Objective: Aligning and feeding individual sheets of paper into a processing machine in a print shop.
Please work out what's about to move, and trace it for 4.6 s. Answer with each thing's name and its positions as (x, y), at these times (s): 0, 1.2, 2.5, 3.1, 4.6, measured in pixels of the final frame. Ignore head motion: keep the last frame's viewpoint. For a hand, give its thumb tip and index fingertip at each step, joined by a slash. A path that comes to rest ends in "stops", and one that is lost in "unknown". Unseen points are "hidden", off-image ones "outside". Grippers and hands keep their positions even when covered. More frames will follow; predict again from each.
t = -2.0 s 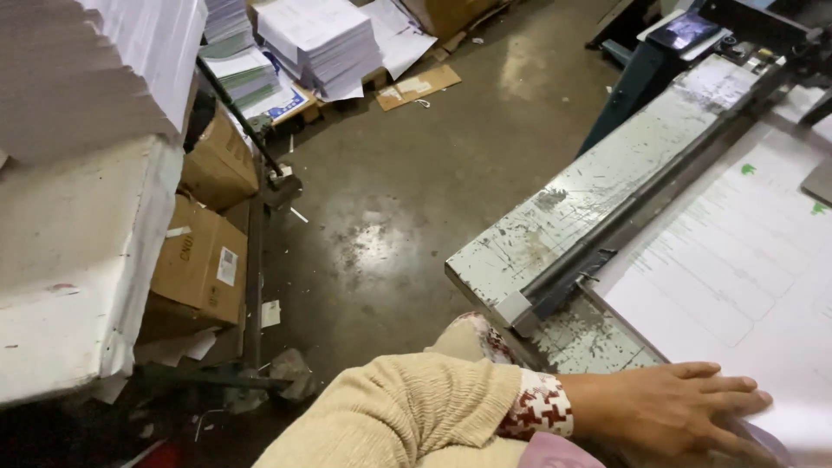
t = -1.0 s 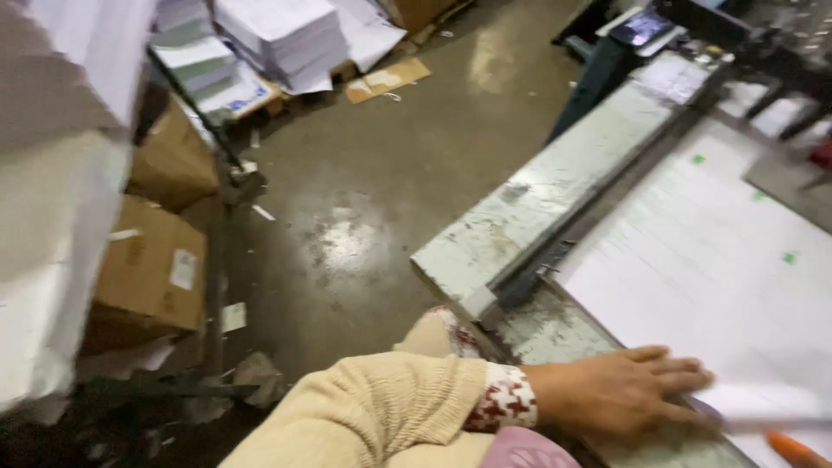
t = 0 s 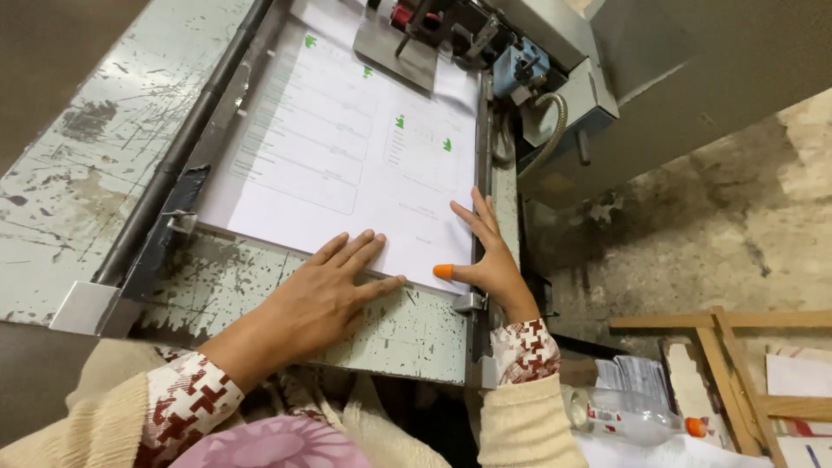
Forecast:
right hand: (430, 276)/(451, 205) (434, 271)/(437, 237) (431, 274)/(449, 211) (435, 275)/(444, 221) (431, 275)/(443, 222)

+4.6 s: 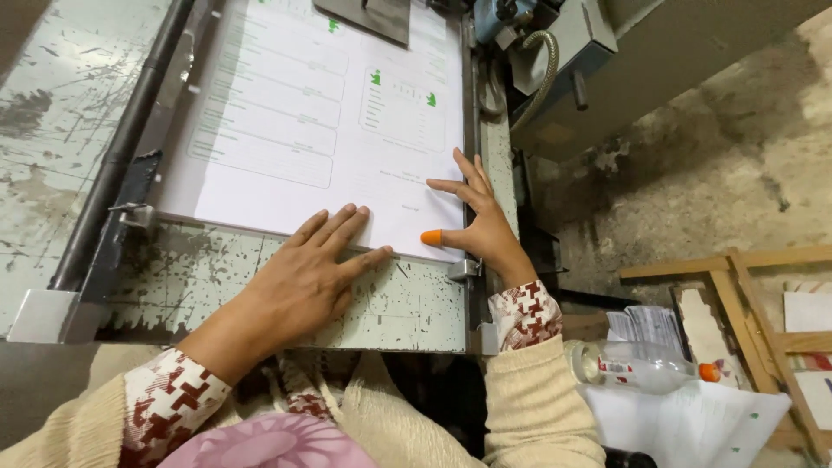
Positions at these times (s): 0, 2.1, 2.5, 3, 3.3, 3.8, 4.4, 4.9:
left hand: (346, 282)/(391, 249) (357, 290)/(385, 252) (354, 289)/(380, 244) (341, 267)/(387, 239) (342, 243)/(366, 232) (345, 243)/(370, 239) (366, 281)/(385, 242) (370, 278)/(387, 236)
right hand: (420, 243)/(428, 185) (487, 177)/(506, 143) (428, 307)/(590, 135) (426, 251)/(434, 193) (449, 218)/(450, 180) (448, 252)/(444, 213) (440, 240)/(447, 219) (443, 256)/(440, 214)

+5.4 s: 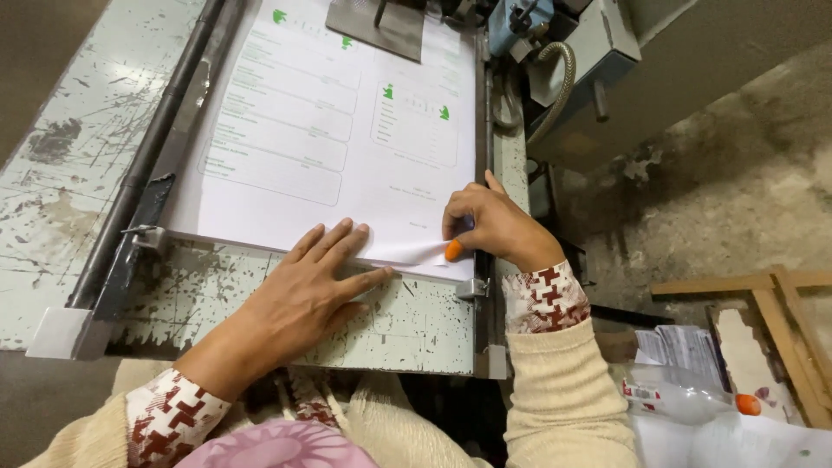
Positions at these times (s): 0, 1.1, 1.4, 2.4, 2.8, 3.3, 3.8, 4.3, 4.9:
right hand: (444, 263)/(450, 240) (444, 276)/(449, 238) (442, 263)/(448, 242) (447, 270)/(445, 233) (443, 245)/(447, 231) (444, 274)/(442, 226) (444, 273)/(446, 232) (440, 245)/(447, 229) (446, 277)/(447, 229)

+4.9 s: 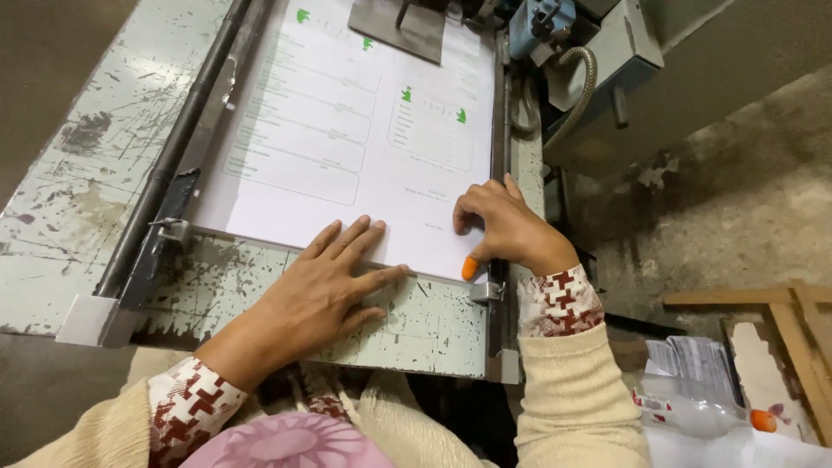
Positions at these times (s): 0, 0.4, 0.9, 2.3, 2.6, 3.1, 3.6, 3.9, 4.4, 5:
right hand: (460, 280)/(463, 232) (454, 256)/(462, 233) (460, 241)/(465, 231) (459, 254)/(462, 233) (461, 280)/(462, 232) (456, 250)/(463, 233) (464, 271)/(462, 231) (460, 267)/(464, 235) (467, 241)/(463, 235) (461, 268)/(464, 237)

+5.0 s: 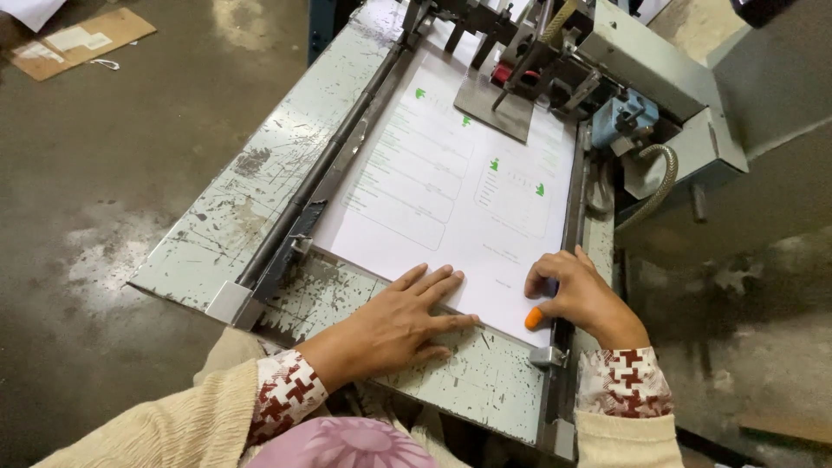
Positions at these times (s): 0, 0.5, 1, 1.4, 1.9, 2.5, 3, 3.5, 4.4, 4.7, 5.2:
right hand: (525, 326)/(532, 297) (533, 301)/(533, 295) (526, 330)/(532, 294) (533, 305)/(532, 297) (532, 327)/(530, 302) (531, 305)/(531, 301) (534, 301)/(532, 299) (533, 332)/(530, 301) (537, 302)/(534, 300) (530, 328)/(531, 300) (527, 309)/(534, 300)

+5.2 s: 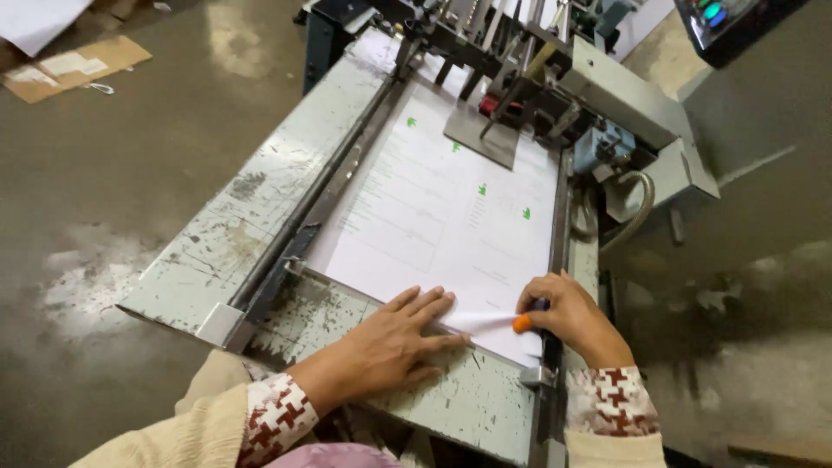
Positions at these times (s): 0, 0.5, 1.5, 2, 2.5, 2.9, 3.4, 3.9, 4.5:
right hand: (517, 330)/(523, 321) (514, 344)/(522, 317) (514, 351)/(519, 319) (512, 349)/(519, 325) (525, 328)/(519, 322) (511, 355)/(517, 319) (511, 334)/(519, 318) (507, 352)/(515, 320) (509, 353)/(515, 315)

